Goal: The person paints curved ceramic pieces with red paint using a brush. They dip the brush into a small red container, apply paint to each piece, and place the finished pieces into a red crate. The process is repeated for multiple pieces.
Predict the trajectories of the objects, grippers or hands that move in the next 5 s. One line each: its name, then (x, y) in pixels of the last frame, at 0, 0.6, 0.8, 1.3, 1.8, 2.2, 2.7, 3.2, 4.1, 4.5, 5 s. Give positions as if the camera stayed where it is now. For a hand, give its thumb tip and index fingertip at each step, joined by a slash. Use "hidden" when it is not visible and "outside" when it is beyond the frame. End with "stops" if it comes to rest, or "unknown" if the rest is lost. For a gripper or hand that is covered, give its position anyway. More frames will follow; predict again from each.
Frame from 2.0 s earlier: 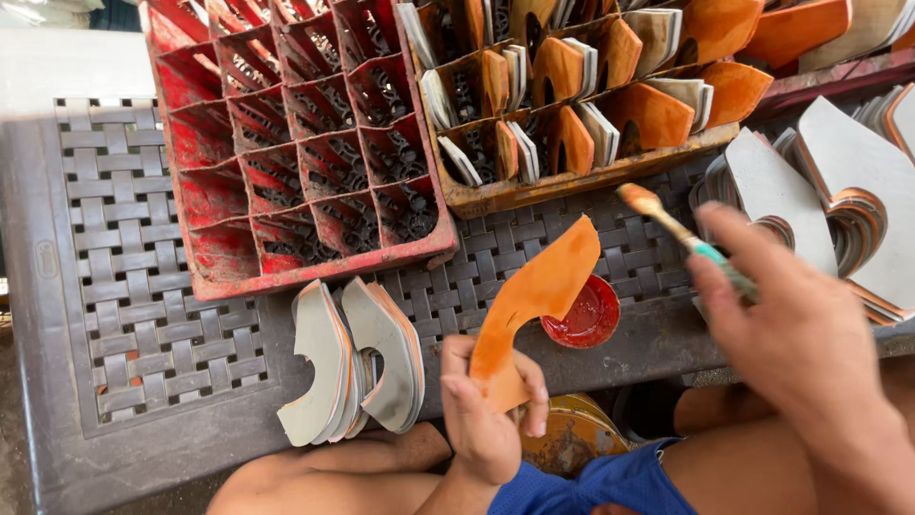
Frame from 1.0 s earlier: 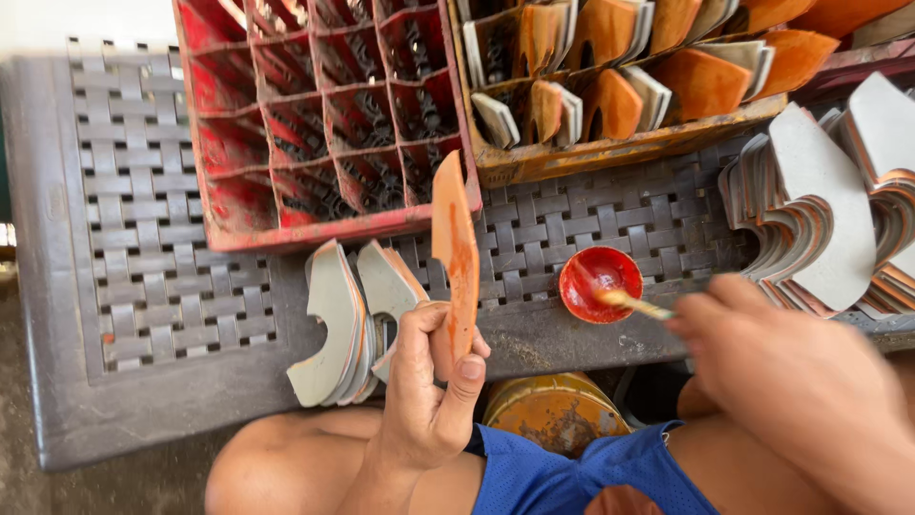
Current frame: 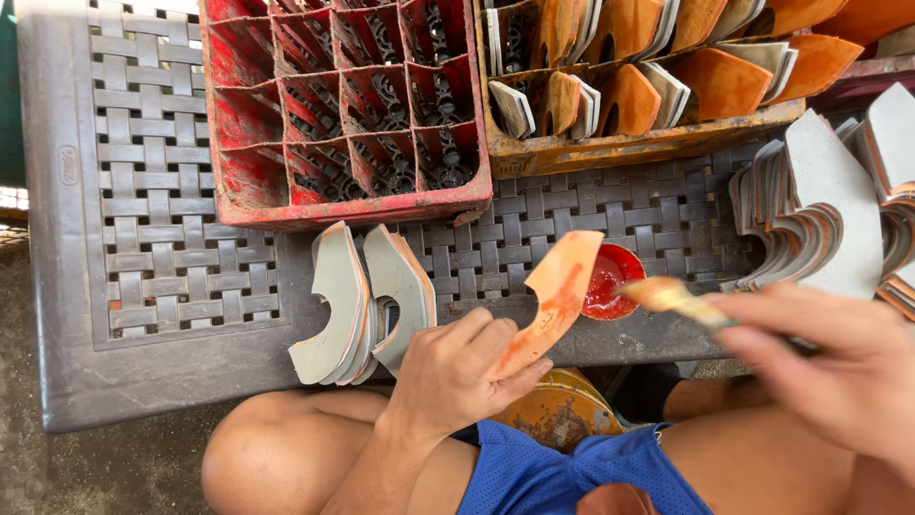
curved orange piece: (558, 300) (562, 299) (571, 304) (560, 288) (565, 296) (551, 294) (547, 286) (567, 303) (545, 285) (546, 281) (576, 303)
green and white toothbrush: (701, 309) (658, 265) (630, 329) (591, 315) (654, 252) (617, 298) (582, 355) (637, 284) (571, 359) (601, 331) (684, 342)
left hand: (545, 370)/(508, 341) (537, 365)/(510, 344) (540, 369)/(515, 343) (542, 351)/(515, 334) (543, 357)/(515, 340) (544, 368)/(500, 339) (503, 341)/(497, 324) (514, 356)/(511, 336) (524, 339)/(480, 276) (531, 339)/(486, 278) (529, 354)/(517, 280)
right hand: (741, 337)/(723, 303) (686, 309)/(677, 277) (672, 337)/(657, 300) (636, 333)/(624, 298) (670, 296)/(668, 261) (651, 330)/(638, 296) (631, 372)/(604, 336) (665, 312)/(659, 285) (617, 373)/(593, 341) (631, 359)/(611, 331) (652, 367)/(672, 313)

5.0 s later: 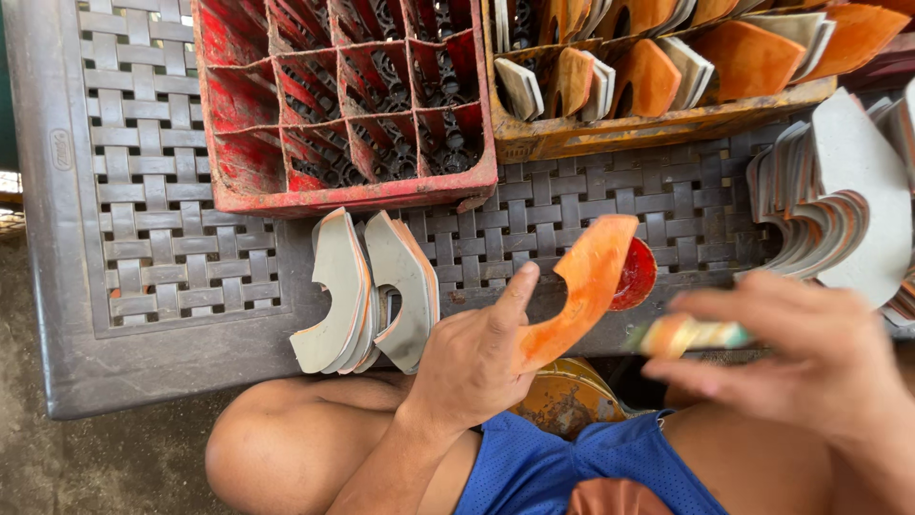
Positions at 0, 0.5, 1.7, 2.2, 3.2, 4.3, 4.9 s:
curved orange piece: (586, 293) (596, 301) (487, 279) (528, 313) (567, 354) (561, 305) (566, 304)
green and white toothbrush: (701, 336) (727, 326) (636, 314) (776, 290) (646, 284) (670, 279) (662, 304)
left hand: (536, 344)/(524, 270) (617, 411)/(560, 269) (524, 320)/(511, 272) (530, 353)/(553, 312) (564, 408)/(593, 363) (531, 355)/(530, 305) (515, 349)/(532, 307)
right hand: (666, 361)/(688, 305) (618, 376)/(647, 355) (678, 355)/(663, 318) (806, 314)/(775, 277) (663, 303)/(654, 266) (708, 300)/(703, 266) (695, 325)/(681, 285)

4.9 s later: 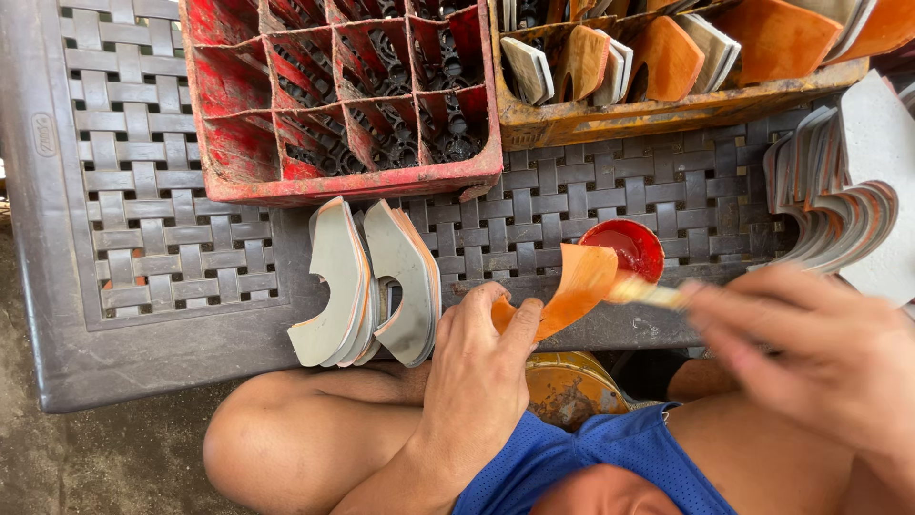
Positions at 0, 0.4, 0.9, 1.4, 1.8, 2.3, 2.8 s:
curved orange piece: (569, 298) (574, 315) (576, 318) (566, 302) (564, 297) (557, 289) (503, 318)
green and white toothbrush: (669, 298) (647, 288) (651, 304) (685, 248) (706, 243) (698, 279) (533, 462)
left hand: (515, 344)/(533, 300) (512, 349)/(538, 305) (512, 350)/(539, 308) (506, 345)/(530, 301) (512, 341)/(522, 296) (545, 354)/(540, 302) (468, 349)/(527, 306)
right hand: (703, 319)/(689, 278) (687, 317)/(672, 286) (678, 308)/(671, 277) (688, 279)/(709, 254) (701, 273)/(722, 254) (675, 328)/(706, 261) (595, 437)/(512, 400)

